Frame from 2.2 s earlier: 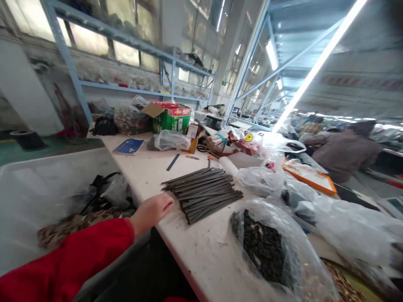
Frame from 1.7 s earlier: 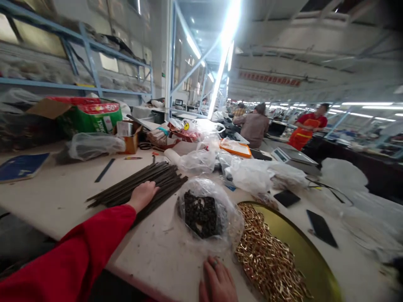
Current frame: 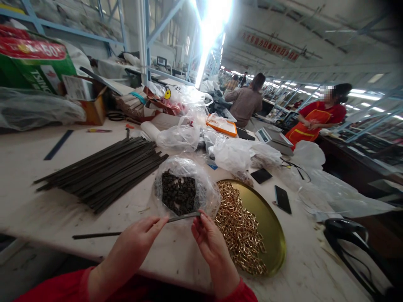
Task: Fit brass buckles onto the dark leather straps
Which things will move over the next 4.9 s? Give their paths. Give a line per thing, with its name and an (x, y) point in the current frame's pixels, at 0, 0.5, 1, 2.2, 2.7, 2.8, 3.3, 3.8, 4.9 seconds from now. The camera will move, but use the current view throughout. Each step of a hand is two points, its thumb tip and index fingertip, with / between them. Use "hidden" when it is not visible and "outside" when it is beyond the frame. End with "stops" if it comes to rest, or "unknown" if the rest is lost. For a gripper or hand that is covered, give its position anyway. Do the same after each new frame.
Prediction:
dark leather strap: (171, 219) (177, 243) (176, 240) (178, 237) (179, 249) (181, 247) (173, 237) (166, 234) (163, 236)
brass buckle: hidden hidden hidden hidden hidden (225, 235) (184, 245) (176, 243) (175, 245)
left hand: (148, 231)/(167, 219) (171, 245)/(170, 254) (174, 244)/(173, 255) (178, 250)/(177, 253) (177, 262)/(176, 269) (185, 259)/(186, 259) (181, 250)/(177, 251) (177, 244)/(176, 242) (174, 247)/(170, 249)
right hand: (200, 216)/(201, 212) (194, 234)/(196, 232) (189, 239)/(190, 242) (214, 238)/(214, 232) (238, 229)/(236, 229) (226, 233)/(222, 230) (188, 246)/(187, 244) (177, 247)/(183, 244) (173, 250)/(173, 246)

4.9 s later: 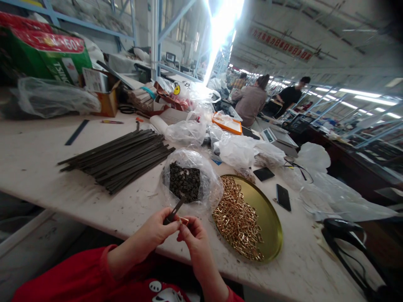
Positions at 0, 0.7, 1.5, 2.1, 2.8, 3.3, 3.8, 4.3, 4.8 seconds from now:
dark leather strap: (173, 213) (135, 218) (176, 213) (173, 211) (175, 223) (173, 225) (170, 229) stops
brass buckle: (183, 221) (185, 215) (183, 218) (186, 216) (187, 222) (183, 223) (174, 230) (174, 233) (177, 229)
left hand: (182, 222)/(178, 225) (174, 224)/(183, 223) (181, 223)/(178, 226) (181, 213)/(176, 221) (173, 227)/(170, 239) (171, 229)/(167, 242) (169, 232)/(176, 238) (180, 234)/(176, 241) (179, 234)/(178, 235)
right hand: (182, 224)/(181, 222) (190, 217)/(184, 215) (185, 220)/(182, 215) (189, 215)/(189, 208) (187, 225)/(186, 213) (185, 224)/(182, 214) (175, 232)/(172, 222) (180, 228)/(178, 235) (180, 226)/(181, 228)

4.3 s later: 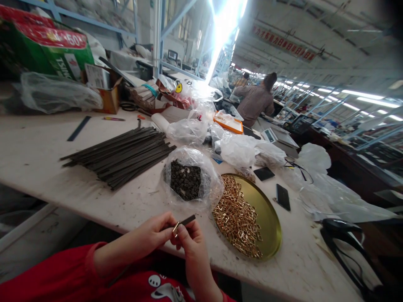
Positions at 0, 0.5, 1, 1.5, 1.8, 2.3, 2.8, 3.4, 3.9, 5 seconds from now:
dark leather strap: (171, 226) (173, 224) (171, 226) (169, 228) (171, 230) (174, 227) (169, 231) (171, 235) (176, 212) (180, 214)
brass buckle: (176, 229) (178, 225) (176, 228) (173, 229) (175, 230) (181, 226) (179, 229) (180, 234) hidden (182, 214)
left hand: (181, 230)/(177, 236) (180, 229)/(179, 230) (180, 228)/(176, 231) (177, 230)/(171, 234) (179, 232)/(172, 234) (183, 231)/(178, 231) (181, 236)/(178, 233) (181, 240)/(190, 230) (182, 213)/(181, 216) (182, 217)/(187, 205)
right hand: (181, 224)/(179, 231) (182, 222)/(182, 224) (180, 225)/(181, 229) (184, 232)/(175, 232) (177, 240)/(177, 242) (181, 232)/(184, 230) (183, 235)/(176, 230) (180, 234)/(178, 238) (195, 197)/(193, 196) (194, 213)/(185, 220)

